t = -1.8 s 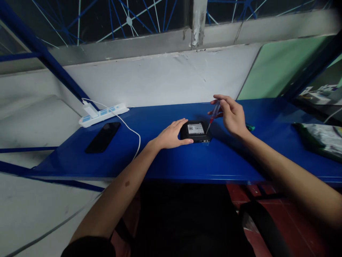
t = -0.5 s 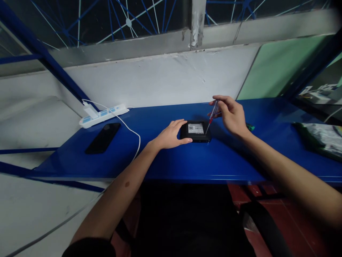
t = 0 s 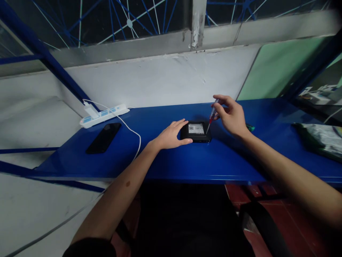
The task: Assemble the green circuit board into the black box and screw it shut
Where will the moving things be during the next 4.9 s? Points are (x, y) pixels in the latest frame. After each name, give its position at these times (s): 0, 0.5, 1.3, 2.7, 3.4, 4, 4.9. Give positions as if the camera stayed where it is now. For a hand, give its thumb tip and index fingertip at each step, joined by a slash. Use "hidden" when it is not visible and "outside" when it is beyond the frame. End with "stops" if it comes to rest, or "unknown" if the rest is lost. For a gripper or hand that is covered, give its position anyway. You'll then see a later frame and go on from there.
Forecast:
clear and red screwdriver: (212, 118) (204, 117) (203, 118) (201, 119) (202, 118) (203, 118) (205, 117)
right hand: (213, 104)/(212, 98) (210, 107)/(211, 101) (207, 110)/(205, 104) (207, 111)/(203, 101) (206, 111)/(203, 101) (207, 110)/(203, 101) (206, 111)/(211, 97)

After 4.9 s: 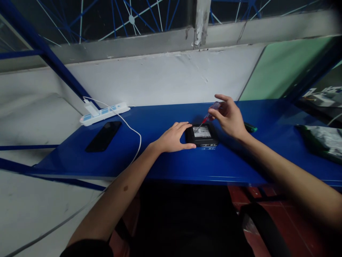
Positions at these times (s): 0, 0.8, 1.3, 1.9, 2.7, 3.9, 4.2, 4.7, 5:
clear and red screwdriver: (207, 117) (220, 109) stops
right hand: (208, 111)/(213, 96) (219, 103)/(226, 92) (224, 97)/(226, 96) (225, 97)/(228, 96) (227, 96)/(229, 94) (225, 98)/(227, 96) (229, 96)/(227, 94) (227, 98)/(225, 94) (226, 98)/(230, 88)

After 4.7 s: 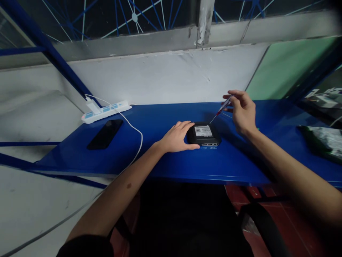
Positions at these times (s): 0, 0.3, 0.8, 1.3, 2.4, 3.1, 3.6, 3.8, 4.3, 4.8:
clear and red screwdriver: (222, 109) (224, 108) (216, 117) (217, 117) (217, 117) (218, 117) (218, 117) (218, 117) (218, 117) (215, 115)
left hand: (200, 148)/(195, 123) (197, 146)/(192, 123) (193, 143)/(190, 121) (194, 144)/(190, 121) (194, 144)/(190, 121) (193, 144)/(191, 120) (194, 144)/(191, 121) (194, 144)/(190, 121) (193, 144)/(190, 120) (197, 145)/(192, 123)
right hand: (229, 98)/(227, 93) (228, 97)/(233, 87) (217, 106)/(218, 98) (223, 100)/(220, 99) (221, 101)/(220, 98) (227, 98)/(219, 100) (223, 101)/(220, 97) (226, 99)/(219, 99) (223, 101)/(219, 98) (217, 105)/(220, 94)

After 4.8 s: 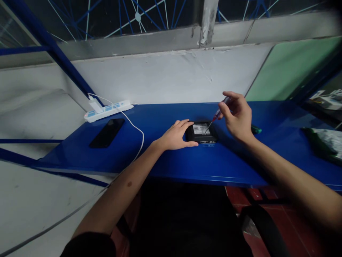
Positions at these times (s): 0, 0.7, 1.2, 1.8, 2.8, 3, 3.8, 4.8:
black box with white label: (201, 132) (207, 135) stops
clear and red screwdriver: (217, 115) (208, 120) stops
left hand: (198, 145)/(194, 123) (204, 150)/(200, 124) stops
right hand: (219, 105)/(223, 94) (210, 112)/(214, 102) (212, 111)/(214, 102) (210, 113)/(213, 103) (215, 108)/(213, 102) (216, 108)/(213, 104) (214, 110)/(212, 104) (215, 108)/(212, 104)

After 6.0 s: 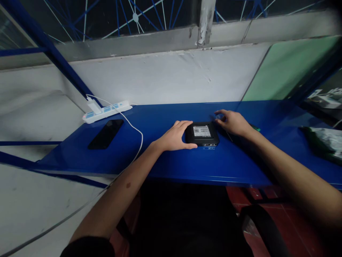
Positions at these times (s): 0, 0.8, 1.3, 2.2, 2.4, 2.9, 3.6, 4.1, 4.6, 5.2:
green and black screwdriver: (255, 128) (239, 121) (232, 109) (235, 114) (235, 114) (233, 113) (232, 113) (239, 122) (243, 139) (236, 140)
right hand: (216, 120)/(215, 114) (234, 128)/(240, 123) (230, 112)/(227, 111) (231, 105)/(232, 101) (231, 106)/(230, 102) (230, 105)/(229, 97) (229, 108)/(232, 94) (246, 118)/(247, 107) (254, 145)/(250, 139) (245, 149)/(237, 140)

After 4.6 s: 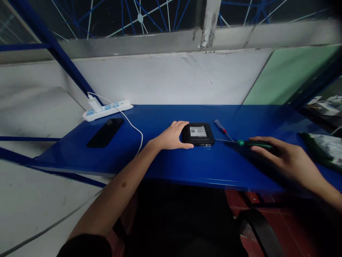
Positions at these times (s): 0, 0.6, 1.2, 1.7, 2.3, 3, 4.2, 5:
green and black screwdriver: (243, 143) (236, 143) (235, 141) (235, 141) (237, 143) (237, 138) (258, 127) hidden
right hand: (254, 149)/(250, 143) (244, 153)/(237, 143) (242, 145)/(236, 141) (242, 144)/(237, 140) (245, 148)/(240, 142) (244, 142)/(238, 139) (265, 131)/(264, 129) (215, 119)/(216, 120)

